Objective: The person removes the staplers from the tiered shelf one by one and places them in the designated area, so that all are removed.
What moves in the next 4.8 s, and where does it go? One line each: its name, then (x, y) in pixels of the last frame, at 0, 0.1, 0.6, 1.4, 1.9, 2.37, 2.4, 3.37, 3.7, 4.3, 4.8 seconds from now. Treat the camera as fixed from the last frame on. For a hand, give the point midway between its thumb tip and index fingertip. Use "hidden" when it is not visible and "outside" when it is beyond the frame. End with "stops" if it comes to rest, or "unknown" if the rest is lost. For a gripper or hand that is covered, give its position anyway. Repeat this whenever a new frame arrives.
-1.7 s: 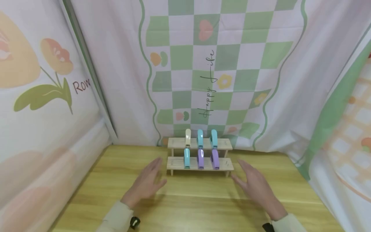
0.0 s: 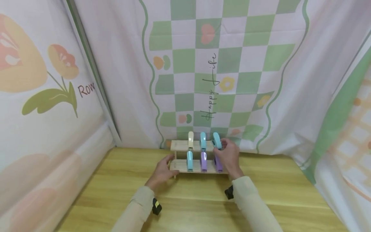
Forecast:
light blue stapler: (217, 140) (217, 141) (232, 144) (248, 153) (247, 159) (247, 160) stops
right hand: (225, 145) (226, 145) (241, 148) (257, 157) (255, 162) (255, 165) (255, 165) (233, 148) (215, 143) (210, 140) (215, 142)

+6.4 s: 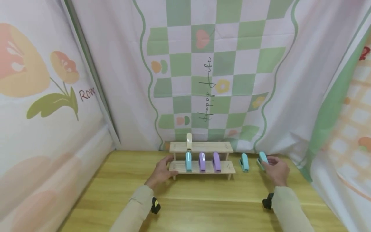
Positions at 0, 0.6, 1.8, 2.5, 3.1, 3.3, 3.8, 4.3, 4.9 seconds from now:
cream stapler: (189, 141) (189, 141) (189, 141) (189, 140) (203, 141) (215, 142) (258, 156) (278, 163) (279, 162)
right hand: (271, 160) (270, 162) (209, 139) (195, 141) (211, 142) (223, 144) (267, 158) (285, 164) (288, 161)

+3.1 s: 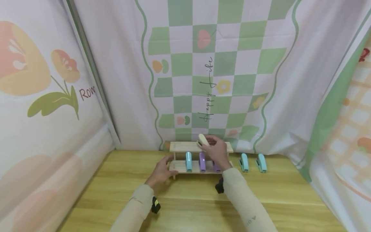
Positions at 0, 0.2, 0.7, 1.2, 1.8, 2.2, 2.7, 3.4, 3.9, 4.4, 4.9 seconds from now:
cream stapler: (203, 140) (215, 142) (258, 156) (277, 163) (279, 162) (276, 162) stops
purple stapler: (216, 167) (216, 167) (216, 167) (216, 167) (216, 167) (216, 167) (216, 167) (216, 167) (217, 162) (216, 161) (233, 165)
right hand: (211, 142) (223, 144) (266, 158) (285, 164) (288, 161) (285, 161) (283, 160) (245, 157) (226, 161) (226, 162) (242, 168)

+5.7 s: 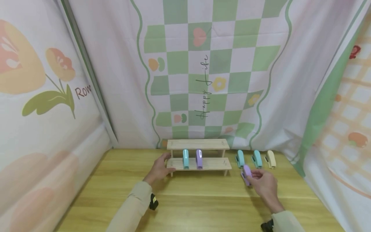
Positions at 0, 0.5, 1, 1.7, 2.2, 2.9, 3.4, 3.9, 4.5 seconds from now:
purple stapler: (199, 159) (199, 159) (199, 159) (199, 158) (200, 158) (226, 163) (259, 167) (266, 175) (266, 176)
right hand: (257, 175) (257, 175) (230, 162) (206, 155) (207, 156) (236, 162) (268, 165) (274, 171) (272, 165)

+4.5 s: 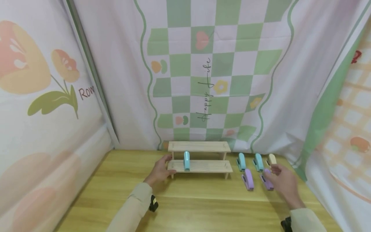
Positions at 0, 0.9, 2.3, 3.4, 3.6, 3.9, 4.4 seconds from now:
light blue stapler: (187, 160) (187, 160) (195, 164) (282, 171) (284, 175) (282, 178) (281, 180)
right hand: (274, 169) (205, 156) (201, 161) (289, 167) (292, 170) (290, 173) (290, 175)

